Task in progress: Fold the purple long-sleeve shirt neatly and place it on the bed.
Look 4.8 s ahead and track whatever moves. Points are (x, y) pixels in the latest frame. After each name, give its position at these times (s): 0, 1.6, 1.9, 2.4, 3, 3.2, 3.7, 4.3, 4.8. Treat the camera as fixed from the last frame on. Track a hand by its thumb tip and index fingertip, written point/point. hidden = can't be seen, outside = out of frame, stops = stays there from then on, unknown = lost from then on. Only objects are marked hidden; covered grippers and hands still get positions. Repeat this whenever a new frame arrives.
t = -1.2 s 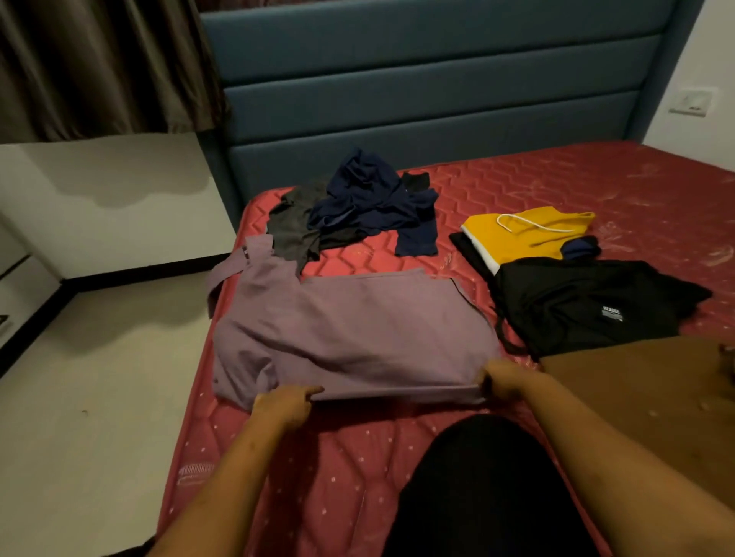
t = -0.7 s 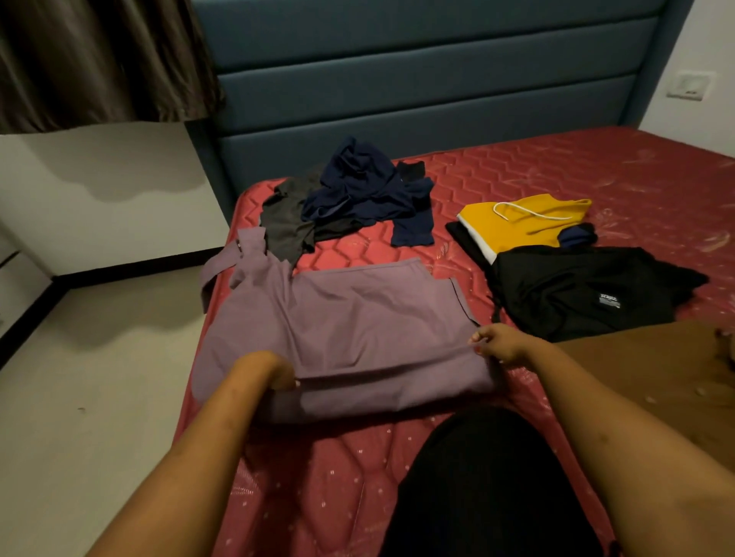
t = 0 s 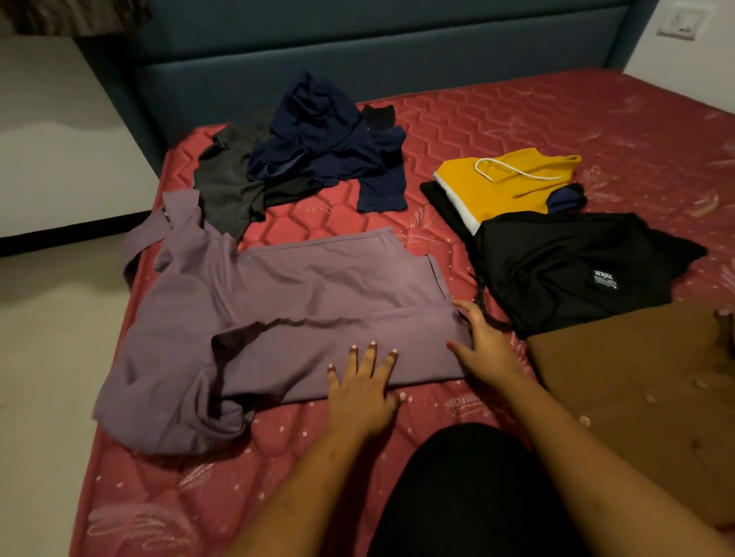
purple long-sleeve shirt: (293, 327) (203, 363) (237, 350) (254, 342) (218, 365) (251, 347) (238, 340) (266, 336) (275, 338)
right hand: (451, 344)/(452, 307) (73, 502)/(85, 492) (65, 412)/(85, 409) (146, 395)/(150, 389) outside (56, 450)/(78, 406) (99, 301)/(72, 253) (260, 393)/(264, 346) (426, 407)/(391, 351)

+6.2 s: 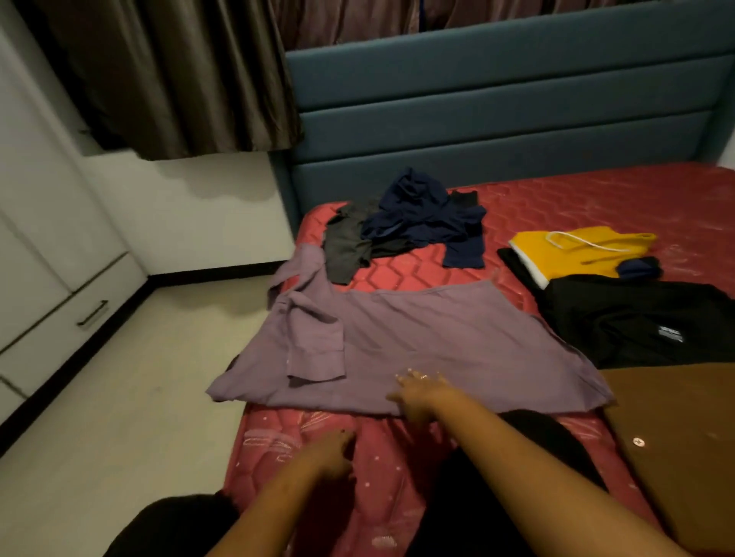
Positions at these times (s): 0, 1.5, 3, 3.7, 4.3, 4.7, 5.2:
purple long-sleeve shirt: (396, 350) (357, 346) (367, 347) (364, 350) (368, 353) (377, 347) (385, 343)
left hand: (344, 462)/(349, 439) (292, 402)/(283, 374) (299, 400)/(295, 385) (288, 381)/(305, 369) (286, 414)/(293, 410) (382, 409)/(375, 385) (366, 382)/(370, 367)
right hand: (408, 417)/(384, 392) (295, 397)/(282, 369) (395, 395)/(393, 361) (399, 363)/(390, 352) (448, 395)/(436, 337) (467, 387)/(445, 361) (489, 373)/(491, 369)

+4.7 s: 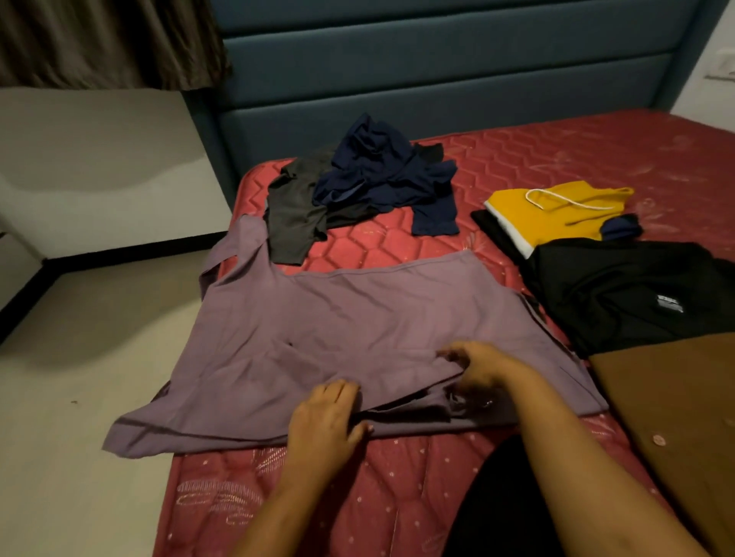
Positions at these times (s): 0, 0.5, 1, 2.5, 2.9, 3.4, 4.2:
purple long-sleeve shirt: (350, 350) (361, 345) (360, 351) (368, 348) (363, 354) (363, 360) (315, 356)
left hand: (364, 431)/(352, 400) (342, 404)/(345, 382) (395, 418)/(403, 391) (492, 402)/(476, 364) (428, 408)/(406, 367) (189, 467)/(160, 447) (175, 409)/(168, 404)
right hand: (463, 390)/(433, 358) (487, 368)/(485, 360) (509, 358)/(529, 332) (500, 390)/(500, 367) (506, 373)/(513, 348) (259, 455)/(255, 403) (181, 451)/(166, 421)

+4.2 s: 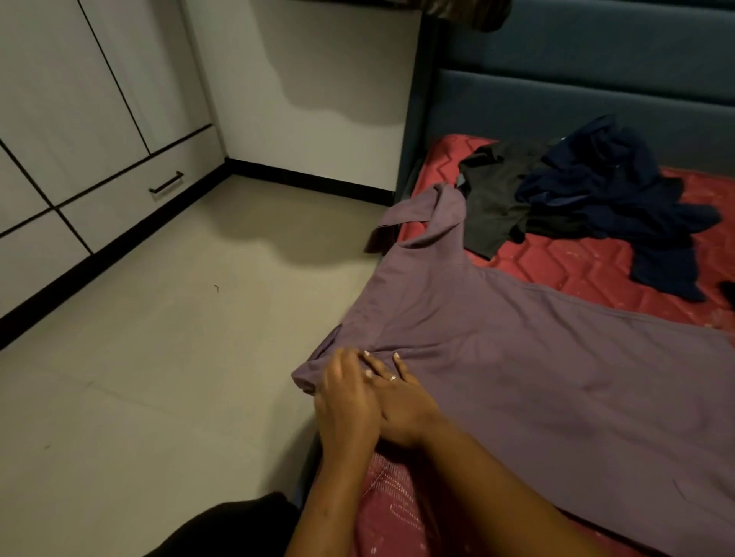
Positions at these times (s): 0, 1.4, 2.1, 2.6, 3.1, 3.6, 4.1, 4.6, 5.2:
purple long-sleeve shirt: (534, 385) (559, 397) (568, 402) (573, 421) (591, 456) (578, 450) (533, 430) (561, 434) (559, 422)
left hand: (368, 365)/(355, 353) (633, 502)/(594, 429) (487, 512)/(530, 460) (482, 470)/(519, 432) (470, 532)/(485, 490) (332, 417)/(314, 413) (316, 407)/(304, 407) (377, 419)/(369, 384) (556, 416)/(554, 375)
right hand: (353, 406)/(342, 365) (699, 492)/(677, 451) outside outside outside (399, 469)/(378, 422) (336, 465)/(335, 414) (441, 464)/(426, 431) (672, 408)/(651, 370)

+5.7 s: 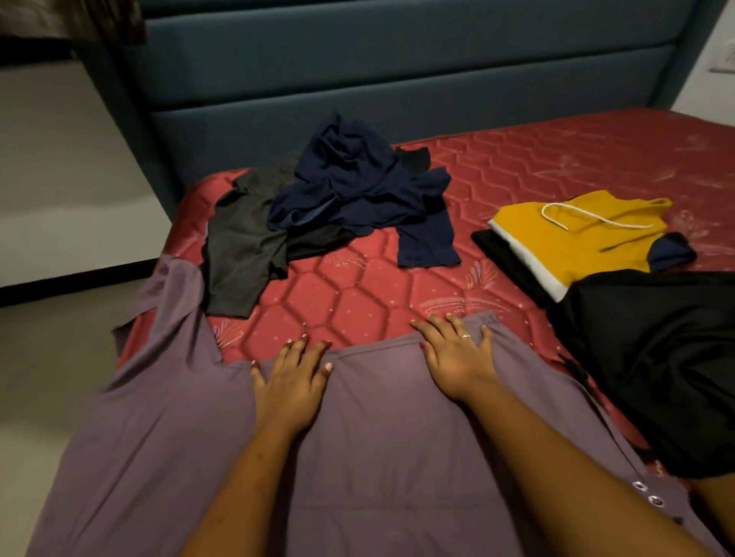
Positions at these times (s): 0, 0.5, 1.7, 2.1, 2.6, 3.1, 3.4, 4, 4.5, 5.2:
purple long-sleeve shirt: (345, 471) (345, 524) outside outside outside (371, 555) (367, 556) (295, 499) (285, 505) (269, 491)
left hand: (325, 362)/(316, 342) (227, 435)/(244, 399) (448, 502)/(477, 461) (467, 519)/(510, 479) (554, 541)/(535, 466) (473, 477)/(447, 433) (230, 467)/(214, 425) (207, 496)/(195, 454) (208, 497)/(199, 462) (174, 425)/(183, 419)
right hand: (426, 340)/(416, 319) (546, 405)/(534, 386) (569, 424)/(570, 398) (608, 411)/(592, 385) (609, 392)/(597, 368) (528, 415)/(522, 383) (435, 396)/(422, 354) (200, 339)/(211, 315) (180, 389)/(163, 378) (200, 316)/(207, 300)

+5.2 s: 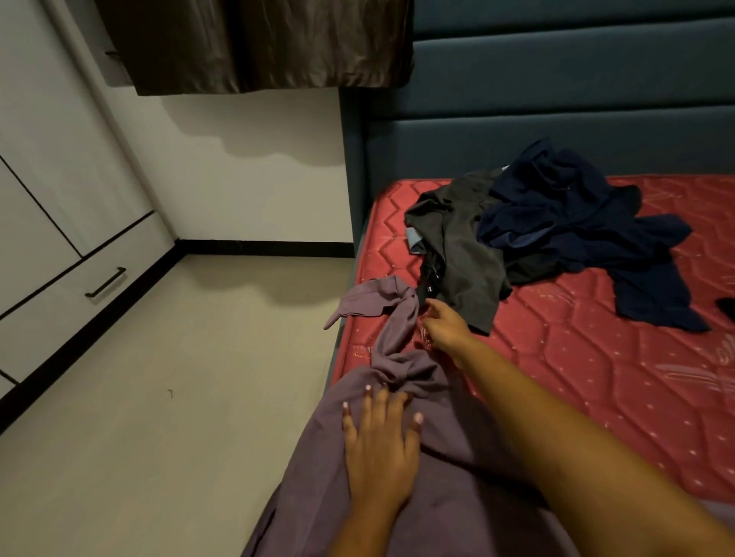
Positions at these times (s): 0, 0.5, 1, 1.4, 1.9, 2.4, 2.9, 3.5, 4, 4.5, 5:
purple long-sleeve shirt: (482, 505) (471, 469) (492, 480) (556, 543) outside outside outside outside outside outside outside
left hand: (412, 410)/(404, 404) (413, 413)/(403, 393) (406, 421)/(404, 388) (495, 435)/(500, 400) (463, 433)/(457, 420) outside outside outside outside outside outside
right hand: (422, 314)/(423, 300) (410, 303)/(403, 299) (425, 359)/(416, 335) (636, 467)/(636, 424) outside outside outside outside outside outside outside

